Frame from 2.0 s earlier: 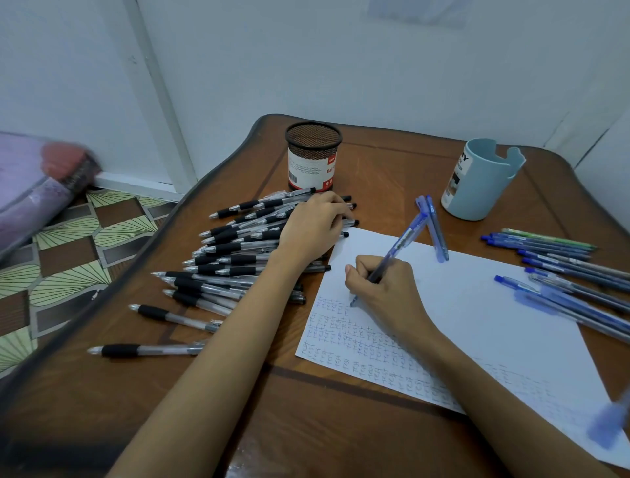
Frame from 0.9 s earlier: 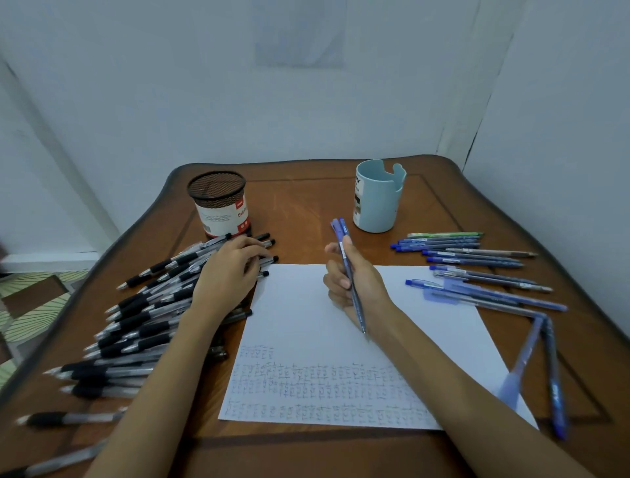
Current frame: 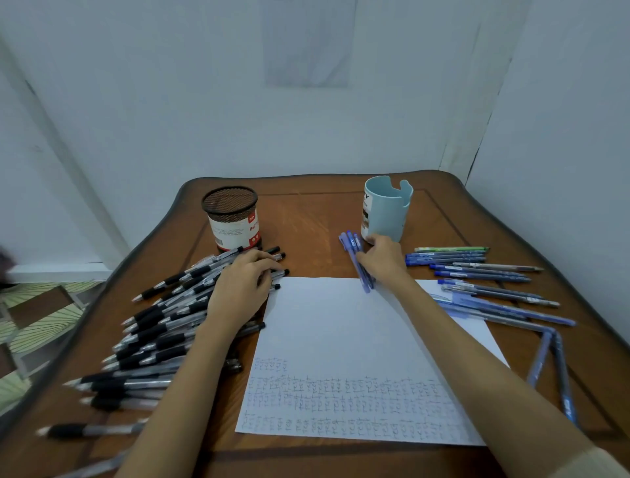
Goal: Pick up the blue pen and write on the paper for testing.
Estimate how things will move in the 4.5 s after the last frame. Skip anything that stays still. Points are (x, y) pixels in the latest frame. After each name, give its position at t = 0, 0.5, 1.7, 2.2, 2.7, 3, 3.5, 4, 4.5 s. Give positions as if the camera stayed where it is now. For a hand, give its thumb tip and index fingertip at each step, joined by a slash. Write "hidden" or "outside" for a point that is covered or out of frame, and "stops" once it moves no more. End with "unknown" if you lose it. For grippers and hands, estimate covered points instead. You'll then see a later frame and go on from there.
blue retractable pen: (492, 315) (475, 311) (349, 311) (343, 287) (321, 320) (324, 312) stops
left hand: (267, 268)/(280, 264) (267, 271)/(279, 266) (269, 268)/(282, 264) (267, 267)/(280, 266) (267, 267)/(280, 265) (268, 267)/(281, 264) (272, 266)/(282, 263) (277, 269)/(282, 263) (287, 277)/(283, 265)
right hand: (357, 248)/(363, 242) (417, 304)/(426, 290) (289, 316)/(311, 324) (349, 260)/(310, 285) (257, 333)/(288, 354) (282, 325)/(307, 344) (285, 325)/(304, 343) (286, 325)/(302, 342) (281, 314)/(305, 338)

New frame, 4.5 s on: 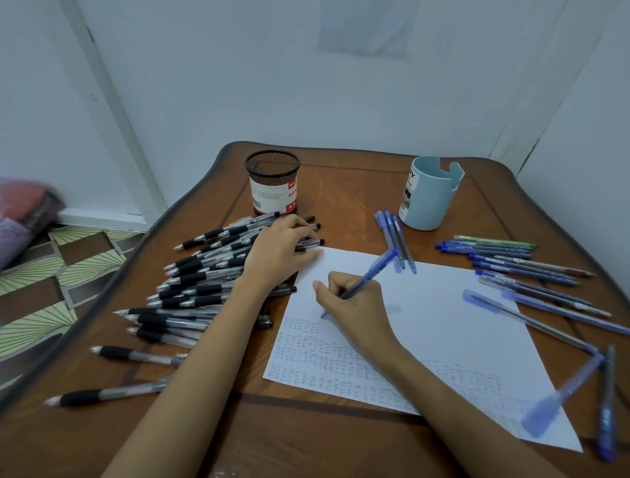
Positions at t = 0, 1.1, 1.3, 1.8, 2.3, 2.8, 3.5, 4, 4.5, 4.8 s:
blue retractable pen: (360, 283) (403, 260) (417, 237) (417, 248) stops
clear stick pen with blue end: (531, 322) (531, 322) (531, 322) (531, 322) (517, 298) (433, 294) (474, 310) (360, 275) (339, 278) (336, 280)
translucent blue pen cap: (481, 301) (481, 301) (481, 301) (481, 301) (477, 264) (385, 270) (381, 287) stops
right hand: (314, 280)/(336, 306) (394, 232)/(385, 246) (412, 242)/(403, 238) (423, 243)/(421, 237) (459, 259)/(463, 257) (381, 265)/(373, 248) (432, 275)/(419, 277) (319, 258)/(307, 281) (295, 290)/(325, 317) (307, 301)/(330, 316)

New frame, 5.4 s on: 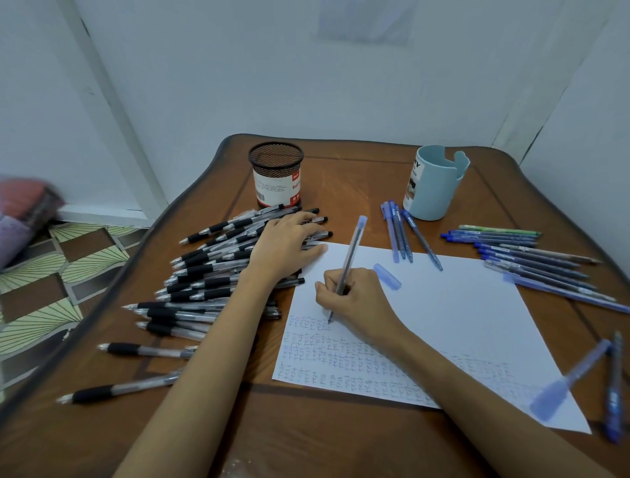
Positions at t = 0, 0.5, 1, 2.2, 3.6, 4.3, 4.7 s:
clear stick pen with blue end: (348, 268) (347, 267) (465, 247) (443, 260) (386, 223) (379, 229) (379, 229)
translucent blue pen cap: (387, 277) (387, 277) (387, 277) (393, 270) (378, 208) (371, 210) (371, 210)
blue retractable pen: (489, 241) (489, 241) (489, 241) (489, 241) (489, 241) (486, 236) (420, 279)
left hand: (326, 241)/(325, 223) (326, 241)/(326, 223) (362, 252)/(365, 242) (388, 277)/(399, 275) (315, 232)/(323, 226) stops
right hand: (317, 282)/(338, 303) (317, 283)/(341, 301) (436, 245)/(430, 251) (391, 259)/(400, 270) (363, 246)/(362, 226) (461, 237)/(462, 229) (354, 275)/(376, 293)

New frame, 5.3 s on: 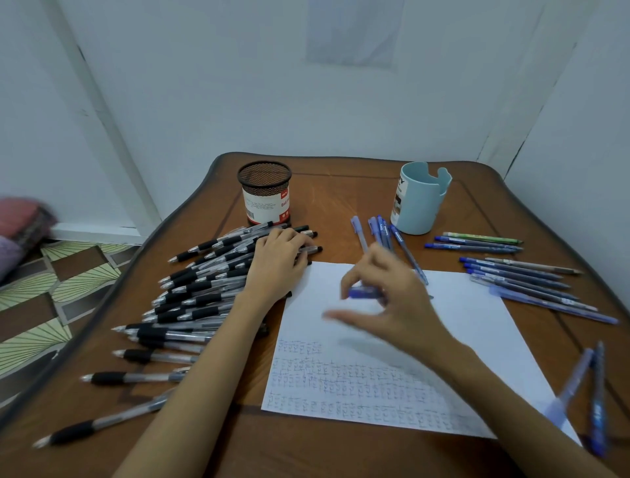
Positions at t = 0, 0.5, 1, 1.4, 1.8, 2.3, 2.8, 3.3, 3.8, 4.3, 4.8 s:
blue retractable pen: (391, 295) (364, 291) (366, 299) (362, 302) (353, 295) (335, 342) (365, 323) (397, 313) (368, 285) (362, 295) (356, 298)
right hand: (323, 306)/(340, 294) (343, 275)/(332, 292) (313, 304)/(352, 333) (313, 309)/(342, 336) (333, 271)/(346, 329) (292, 334)/(304, 300) (337, 289)/(323, 270) (357, 272)/(347, 258) (336, 282)/(335, 297) (314, 308)/(346, 331) (317, 317)/(344, 332)

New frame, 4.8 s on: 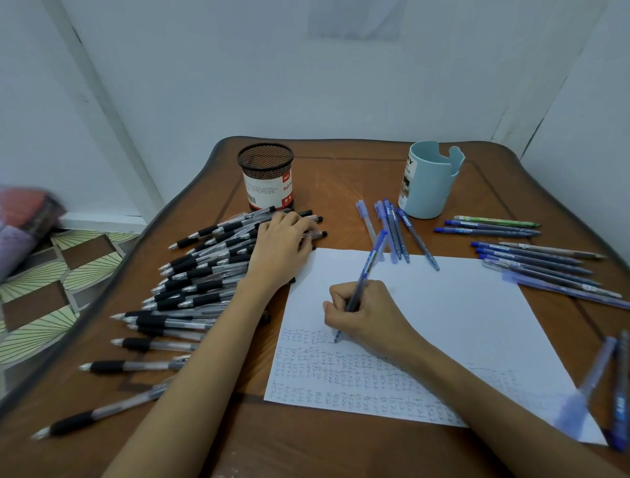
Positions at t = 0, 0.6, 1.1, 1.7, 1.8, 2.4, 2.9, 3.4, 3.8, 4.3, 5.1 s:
blue retractable pen: (361, 285) (364, 284) (365, 284) (372, 271) (377, 269) (397, 271) (407, 221) (408, 226) stops
blue retractable pen: (481, 232) (481, 232) (481, 232) (481, 232) (481, 232) (481, 232) (481, 232) (481, 232) (482, 222) (413, 282) (386, 281)
right hand: (321, 304)/(348, 320) (320, 295)/(348, 317) (321, 294)/(351, 315) (347, 260)/(346, 237) (358, 267)/(341, 261) (391, 235)/(374, 256) (396, 215)/(383, 215) (459, 219)/(452, 208) (454, 212)/(455, 213) (437, 219)/(445, 265) (324, 285)/(359, 308)

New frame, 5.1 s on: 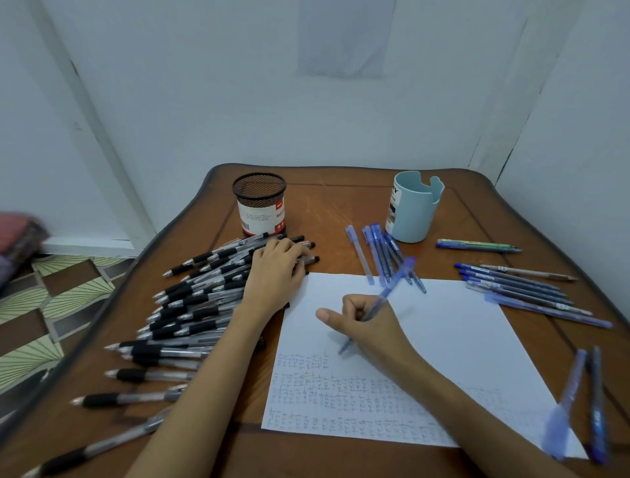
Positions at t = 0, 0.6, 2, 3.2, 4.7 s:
blue retractable pen: (377, 306) (355, 311) (370, 299) (399, 301) (394, 258)
right hand: (318, 311)/(353, 332) (318, 319)/(350, 342) (322, 298)/(352, 329) (382, 255)/(406, 304) (465, 263)/(472, 257)

